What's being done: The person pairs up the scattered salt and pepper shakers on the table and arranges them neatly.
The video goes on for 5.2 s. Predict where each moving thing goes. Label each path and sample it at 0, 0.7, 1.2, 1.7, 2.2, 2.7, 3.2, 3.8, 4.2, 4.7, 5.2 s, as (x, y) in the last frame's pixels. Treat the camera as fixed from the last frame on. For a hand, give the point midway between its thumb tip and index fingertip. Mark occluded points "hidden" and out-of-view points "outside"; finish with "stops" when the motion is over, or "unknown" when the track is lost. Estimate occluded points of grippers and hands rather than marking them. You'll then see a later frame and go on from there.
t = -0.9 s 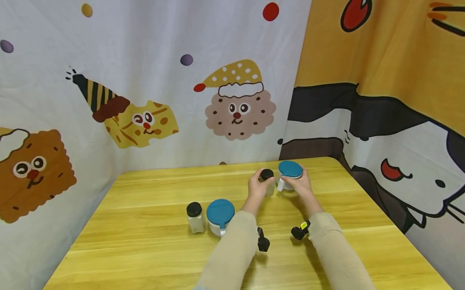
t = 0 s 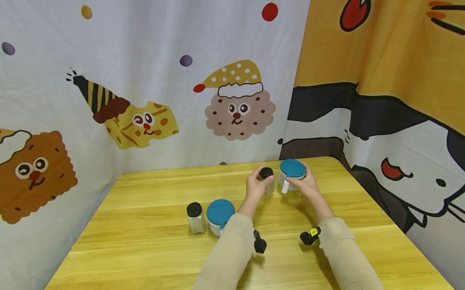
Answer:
glass shaker with black cap: (267, 180) (270, 182) (273, 184) (273, 187) (271, 191) (270, 198) (269, 202) (268, 207) (267, 209) stops
seasoning pot with blue lid: (292, 175) (296, 179) (299, 181) (298, 184) (298, 189) (297, 195) (297, 199) (296, 202) (294, 206) (292, 209) (291, 212)
left hand: (270, 171) (273, 172) (276, 174) (276, 178) (275, 182) (274, 188) (274, 194) (273, 199) (271, 201) stops
right hand: (297, 170) (300, 174) (302, 176) (301, 180) (303, 186) (301, 190) (301, 195) (299, 200) (297, 203) (296, 205) (296, 208)

